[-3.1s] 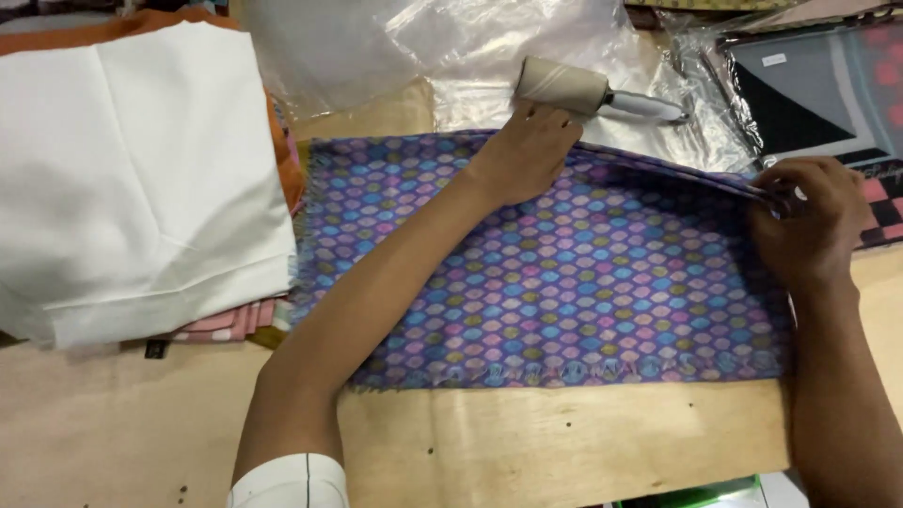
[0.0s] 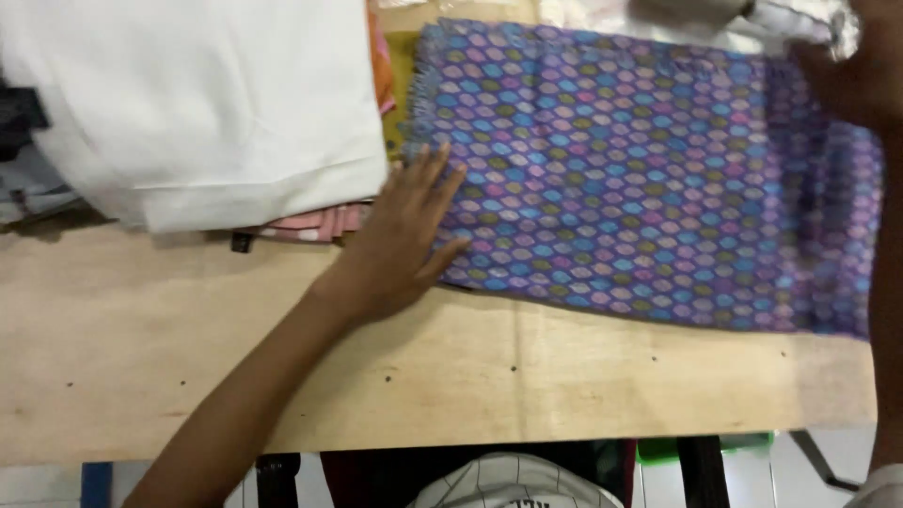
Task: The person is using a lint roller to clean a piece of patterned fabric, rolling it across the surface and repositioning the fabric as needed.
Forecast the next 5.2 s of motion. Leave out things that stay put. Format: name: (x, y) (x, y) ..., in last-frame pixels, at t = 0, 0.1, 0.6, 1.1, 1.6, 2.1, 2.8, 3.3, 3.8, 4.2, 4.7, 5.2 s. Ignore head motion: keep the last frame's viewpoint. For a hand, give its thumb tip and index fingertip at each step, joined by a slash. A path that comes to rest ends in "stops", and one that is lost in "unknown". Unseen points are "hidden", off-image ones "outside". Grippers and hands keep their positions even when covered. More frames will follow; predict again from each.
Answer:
lint roller: (727, 11) (727, 11) (593, 210) (602, 231) (582, 262) (621, 183) (599, 3) (607, 52) (591, 66) outside (692, 70) (605, 250)
left hand: (472, 244)/(466, 171) (472, 254)/(456, 175) (478, 262)/(427, 164) (404, 217)/(427, 156) (401, 213)/(432, 159) (470, 266)/(496, 246) (467, 275)/(491, 243) (466, 273)/(488, 243) (465, 276)/(486, 247) (468, 277)/(489, 251) (445, 213)/(462, 176) (465, 152)/(471, 99)
right hand: (845, 40)/(820, 18) (754, 52)/(772, 21) (615, 214)/(615, 194) (611, 249)/(610, 204) (595, 273)/(596, 240) (631, 213)/(633, 183) (601, 22)/(612, 18) (601, 53)/(613, 49) (580, 67)/(600, 59) (604, 22)/(629, 11) (713, 99)/(720, 115) (666, 187)/(681, 221)

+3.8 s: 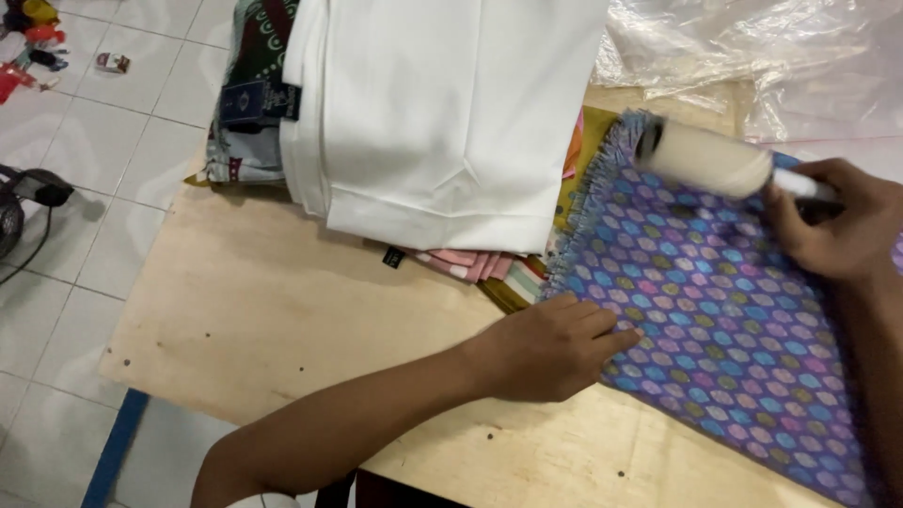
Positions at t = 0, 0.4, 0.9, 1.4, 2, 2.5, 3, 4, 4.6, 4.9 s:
purple patterned fabric: (762, 310) (762, 310) (762, 310) (762, 310) (762, 310) (762, 310) (831, 331) (888, 334) (862, 350) (876, 353)
lint roller: (736, 167) (778, 90) (858, 232) (743, 350) (740, 316) (734, 351) (721, 364) (758, 332) outside outside
left hand: (604, 357)/(635, 336) (608, 360)/(637, 341) (617, 296)/(653, 269) (639, 236)/(658, 188) (639, 229)/(665, 178) (668, 211)/(672, 160) (699, 165)/(691, 133) (763, 121)/(721, 117) (753, 201)/(729, 109) (747, 218)/(707, 147)
right hand: (767, 182)/(790, 180) (805, 146)/(837, 143) outside (843, 335)/(845, 374) (848, 328)/(826, 349) (852, 347)/(855, 386) (837, 361)/(835, 379) (890, 352)/(887, 387) outside outside

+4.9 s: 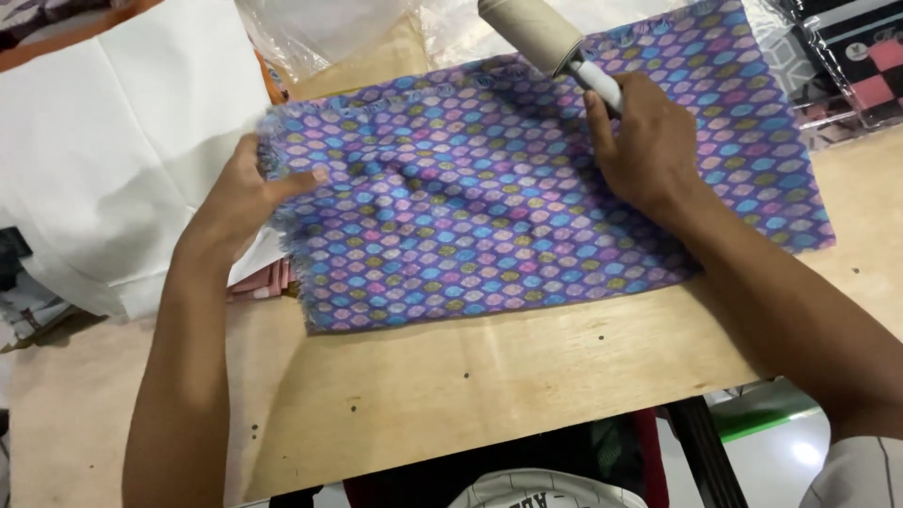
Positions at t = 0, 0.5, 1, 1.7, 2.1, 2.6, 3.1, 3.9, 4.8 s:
lint roller: (550, 48) (556, 47) (632, 15) (550, 82) (611, 48) (638, 43) (642, 148) (736, 95) (737, 136)
left hand: (326, 168)/(294, 130) (330, 245)/(276, 201) (318, 282)/(265, 228) (392, 184)/(377, 131) (399, 168)/(382, 113) (398, 151)/(383, 98) (399, 161)/(381, 107) (386, 168)/(364, 128) (437, 197)/(465, 178)
right hand: (590, 96)/(611, 88) (592, 92)/(614, 85) (651, 66)/(673, 73) (594, 146)/(614, 118) (639, 102)/(646, 66) (670, 86)/(683, 46) (706, 181)/(683, 158) (760, 170)/(780, 121) (773, 204)/(783, 184)

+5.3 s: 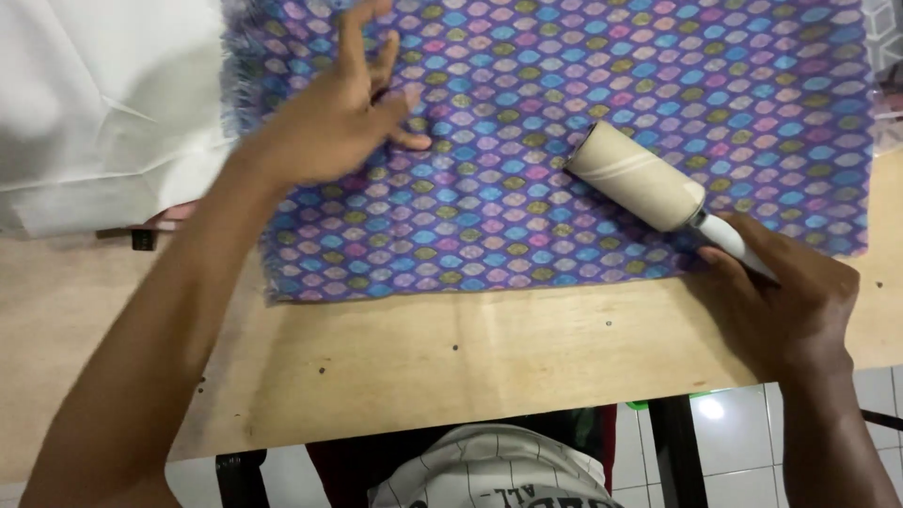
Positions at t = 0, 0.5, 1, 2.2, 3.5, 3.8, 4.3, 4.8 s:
lint roller: (665, 196) (649, 281) (648, 261) (577, 300) (616, 267) (534, 308) (651, 301) (792, 253)
left hand: (420, 97)/outside (413, 147)/(396, 48) (411, 155)/(423, 99) (405, 214)/(448, 167) (437, 295)/(442, 159) (436, 301)/(433, 156) (435, 301)/(438, 156) (451, 293)/(465, 147)
right hand: (699, 252)/(719, 219) (683, 309)/(706, 273) (683, 288)/(706, 262) (623, 323)/(640, 280) (606, 363)/(637, 326) (561, 380)/(561, 359) (659, 370)/(683, 363) (776, 328)/(800, 333)

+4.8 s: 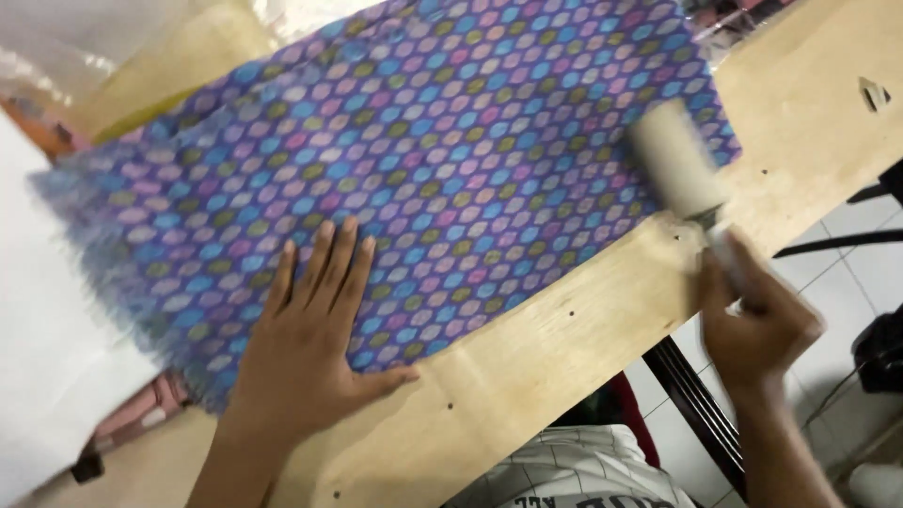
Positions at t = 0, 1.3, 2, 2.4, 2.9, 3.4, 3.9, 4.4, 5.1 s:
lint roller: (690, 188) (675, 141) outside outside outside outside (359, 213) (93, 182) (314, 215)
left hand: (421, 374)/(368, 239) (423, 368)/(374, 234) (421, 369)/(356, 229) (425, 372)/(351, 230) (399, 392)/(337, 261) (434, 395)/(405, 317) (355, 289)/(319, 268) (129, 246)/(104, 248) (302, 281)/(274, 290)
right hand: (706, 258)/(726, 254) (707, 183)/(732, 168) (681, 44)/(698, 39) (686, 32)/(700, 31) (658, 49)/(681, 50) (587, 161)/(564, 151) (491, 111)/(471, 48) (494, 112)/(476, 31) (491, 109)/(473, 27)

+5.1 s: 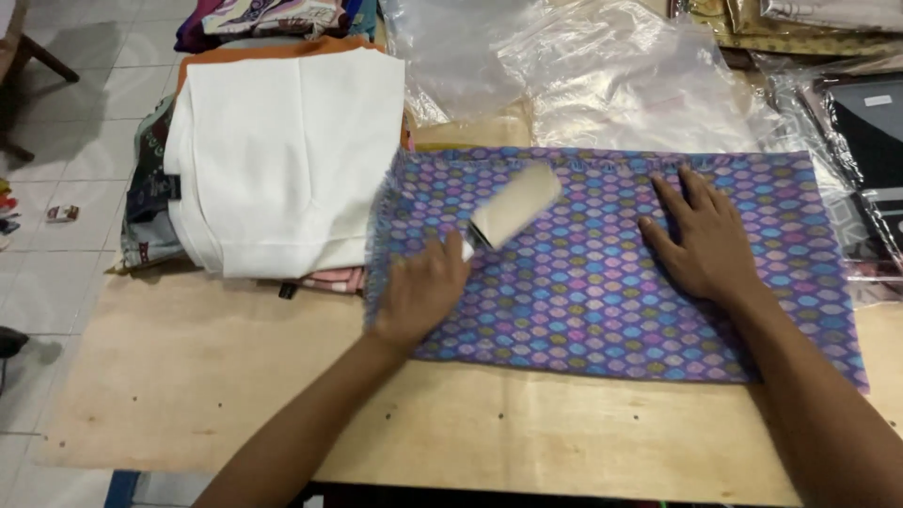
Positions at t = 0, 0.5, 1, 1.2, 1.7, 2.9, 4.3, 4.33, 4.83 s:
lint roller: (499, 219) (477, 212) (432, 191) (477, 234) (495, 302) (372, 346) (523, 327) (521, 323) (560, 390)
left hand: (466, 250)/(449, 246) (450, 250)/(430, 260) (425, 236)/(396, 223) (459, 269)/(431, 253) (464, 341)/(441, 330) (371, 398)/(339, 402) (448, 276)/(443, 219) (448, 276)/(441, 217) (456, 292)/(439, 232)
right hand: (643, 219)/(657, 173) (643, 215)/(655, 169) (648, 219)/(657, 178) (647, 222)/(656, 180) (641, 220)/(652, 177) (641, 219)/(652, 176) (560, 362)/(571, 336) (555, 351)/(569, 328) (699, 376)/(700, 387)

